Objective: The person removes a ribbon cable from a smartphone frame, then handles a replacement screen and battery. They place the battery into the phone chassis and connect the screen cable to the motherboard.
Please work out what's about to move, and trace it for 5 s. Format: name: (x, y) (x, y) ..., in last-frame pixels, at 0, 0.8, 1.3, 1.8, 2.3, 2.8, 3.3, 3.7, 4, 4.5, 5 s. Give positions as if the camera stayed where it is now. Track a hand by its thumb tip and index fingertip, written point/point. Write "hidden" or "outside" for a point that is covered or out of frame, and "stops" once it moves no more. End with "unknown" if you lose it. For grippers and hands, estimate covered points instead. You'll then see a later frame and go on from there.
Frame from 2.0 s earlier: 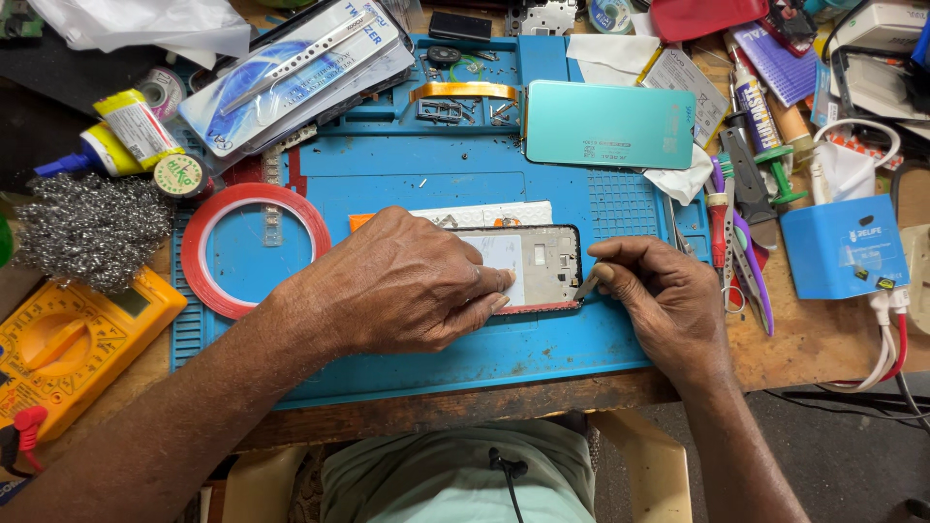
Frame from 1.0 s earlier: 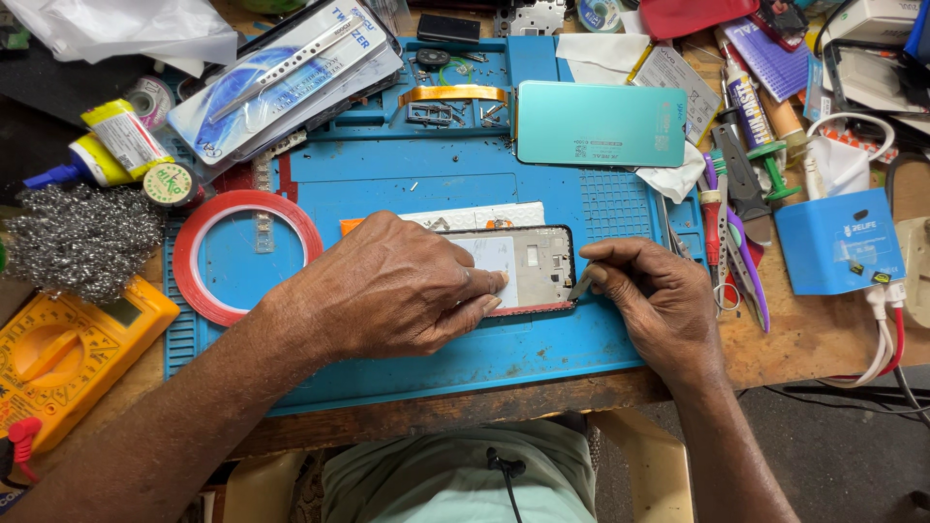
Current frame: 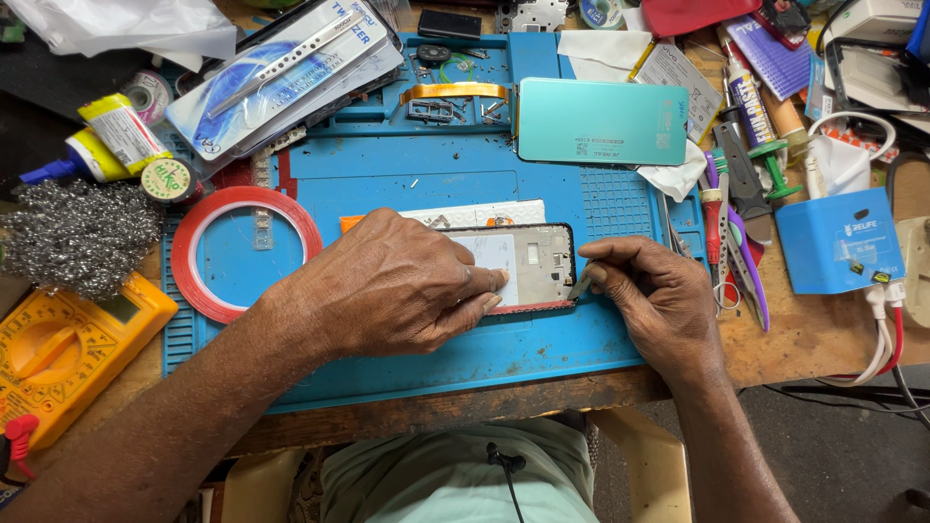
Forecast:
right hand: (592, 271)/(588, 253) (593, 272)/(588, 254) (592, 271)/(589, 254) (591, 272)/(585, 251) (582, 270)/(571, 249) (580, 270)/(571, 248) (579, 270)/(570, 246) stops

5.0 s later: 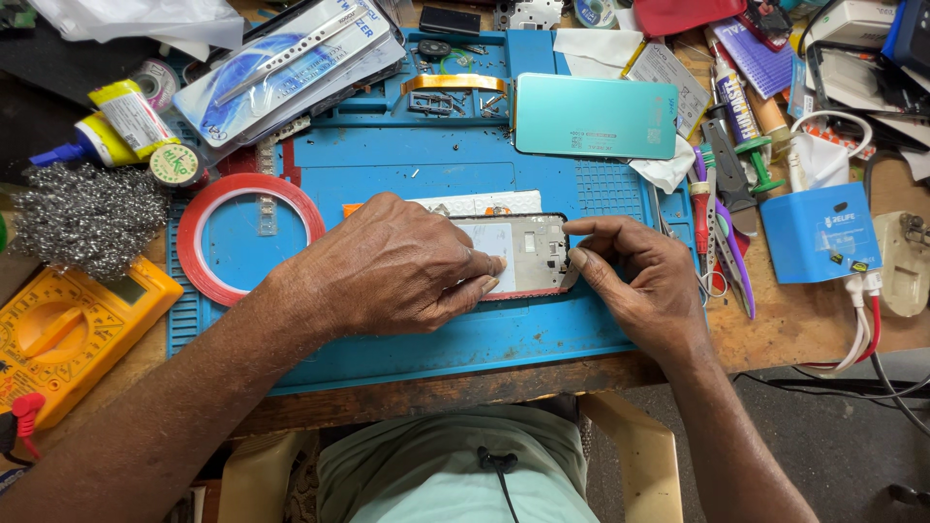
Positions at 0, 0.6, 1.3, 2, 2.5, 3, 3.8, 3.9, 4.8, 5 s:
small metal scalpel blade: (573, 273) (579, 274) (653, 263) (654, 265) (585, 282) (571, 291) (635, 262) (627, 264) stops
thin red tape liner strip: (520, 293) (520, 293) hidden hidden (501, 296) (446, 300) hidden hidden (342, 414) (481, 410)
crumpled white tissue: hidden hidden hidden hidden hidden hidden hidden hidden (410, 438) (520, 433)
left hand: (487, 284)/(489, 272) (480, 288)/(484, 273) (573, 281)/(574, 281) (554, 283)/(559, 275) (467, 270)/(490, 269) (374, 247)/(405, 246) (136, 281)/(108, 253) (172, 244)/(152, 205) (292, 369)/(312, 322) (176, 282)/(185, 181)
right hand: (576, 260)/(572, 232) (589, 259)/(592, 229) (658, 248)/(672, 217) (659, 251)/(676, 217) (586, 281)/(600, 249) (575, 287)/(567, 266) (653, 252)/(656, 238) (649, 262)/(649, 247) (425, 409)/(391, 395) (514, 425)/(505, 403)

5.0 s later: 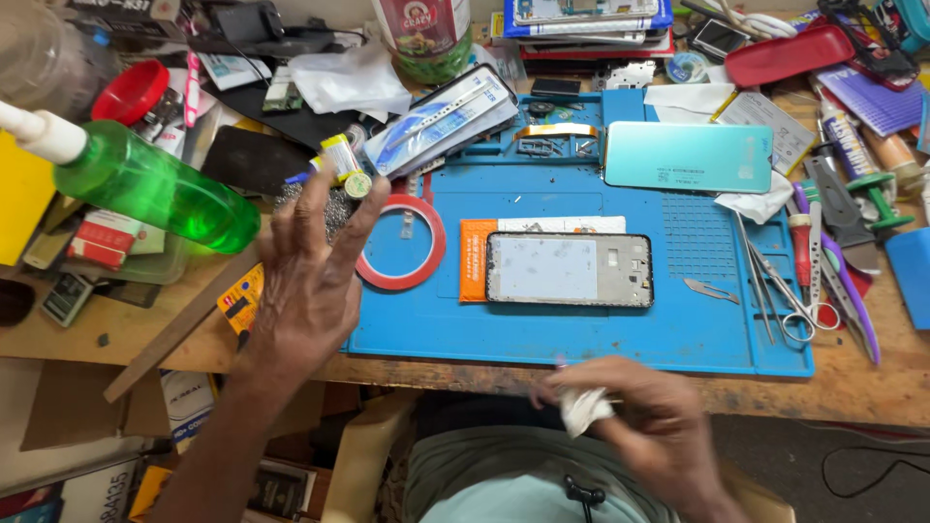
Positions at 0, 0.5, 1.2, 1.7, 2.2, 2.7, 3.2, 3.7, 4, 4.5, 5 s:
smartphone chassis frame: (570, 270) (570, 270) (570, 270) (570, 270) (570, 270) (570, 270) (570, 270) (572, 259) (584, 275) (577, 343) (560, 272)
thin red tape liner strip: (549, 384) (577, 278) (683, 237) (550, 269) (660, 230) (690, 198) (717, 186) stops
crumpled white tissue: (584, 411) (588, 279) (702, 242) (711, 264) (720, 284) (729, 303) stops
left hand: (356, 257)/(373, 191) (413, 262)/(412, 216) (369, 257)/(383, 202) (380, 258)/(386, 204) (406, 275)/(403, 203) (444, 298)/(435, 230) (430, 287)/(416, 225) (434, 292)/(416, 230) (448, 318)/(424, 242) (475, 404)/(509, 290) (377, 258)/(348, 207)
right hand: (579, 404)/(568, 376) (600, 285)/(585, 257) (706, 248)/(684, 228) (605, 285)/(570, 286) (681, 316)/(680, 236) (731, 205)/(729, 164) (710, 222)/(751, 119) (640, 310)/(635, 190) (620, 357)/(713, 230) (739, 363)/(695, 335) (624, 336)/(652, 223)

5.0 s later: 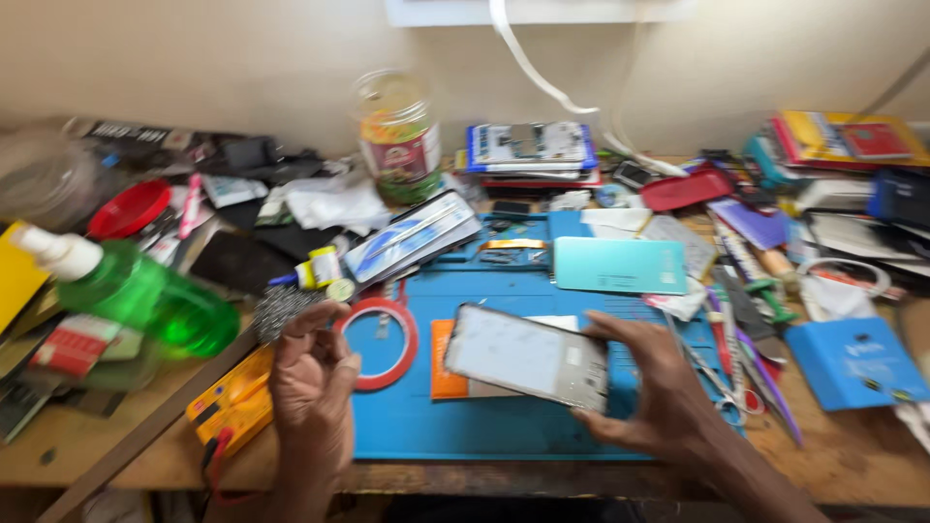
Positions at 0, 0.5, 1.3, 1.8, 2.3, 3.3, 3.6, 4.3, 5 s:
teal replacement screen with ribbon cable: (619, 266) (629, 259) (630, 216) (446, 170) (418, 190) (404, 214) (425, 169) stops
left hand: (362, 351)/(338, 306) (408, 348)/(400, 294) (586, 245)/(571, 190) (459, 215)/(477, 206) (475, 246)/(475, 230) (486, 266)/(482, 252) (503, 231)/(497, 213) (504, 230)/(494, 197) (505, 235)/(501, 227)
right hand: (587, 417)/(598, 314) (639, 299)/(639, 225) (631, 196)/(617, 189) (654, 370)/(642, 345) (681, 375)/(655, 344) (663, 368)/(651, 341) (648, 272)/(653, 230) (543, 225)/(535, 215) (533, 238)/(530, 229)

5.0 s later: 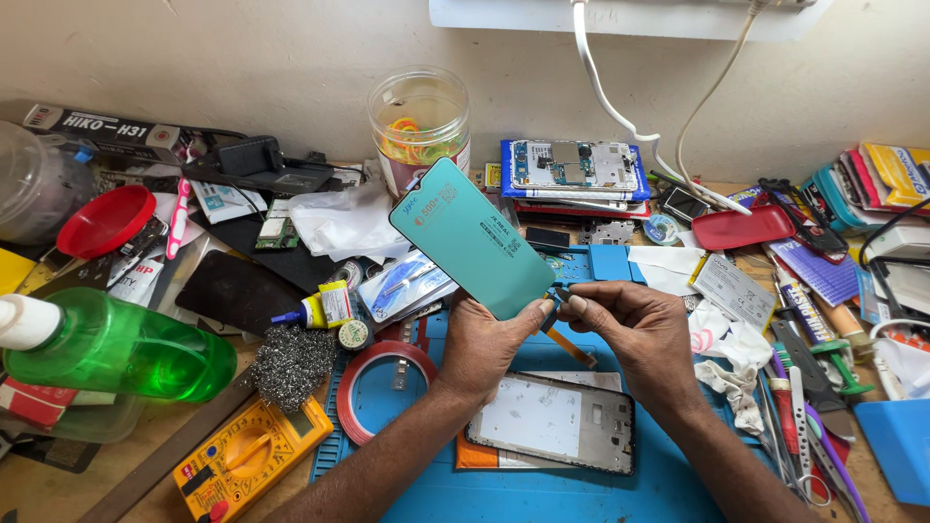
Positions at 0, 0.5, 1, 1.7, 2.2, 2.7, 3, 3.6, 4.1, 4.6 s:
small metal scalpel blade: (562, 295) (561, 299) (562, 297) (562, 297) (563, 297) (562, 298) (563, 299) (565, 301) (563, 304) (616, 324)
left hand: (546, 305)/(542, 294) (547, 306)/(544, 299) (547, 305)/(544, 302) (546, 306)/(543, 299) (547, 305)/(543, 301) (547, 305)/(545, 301) (547, 305)/(546, 300) (549, 306)/(547, 305) (548, 295)/(551, 295) (523, 275)/(535, 282)
right hand: (578, 308)/(572, 292) (575, 309)/(567, 297) (575, 309)/(567, 295) (577, 307)/(569, 294) (577, 307)/(568, 295) (576, 307)/(567, 296) (577, 307)/(568, 295) (577, 308)/(567, 296) (569, 315)/(568, 301) (614, 340)/(611, 325)

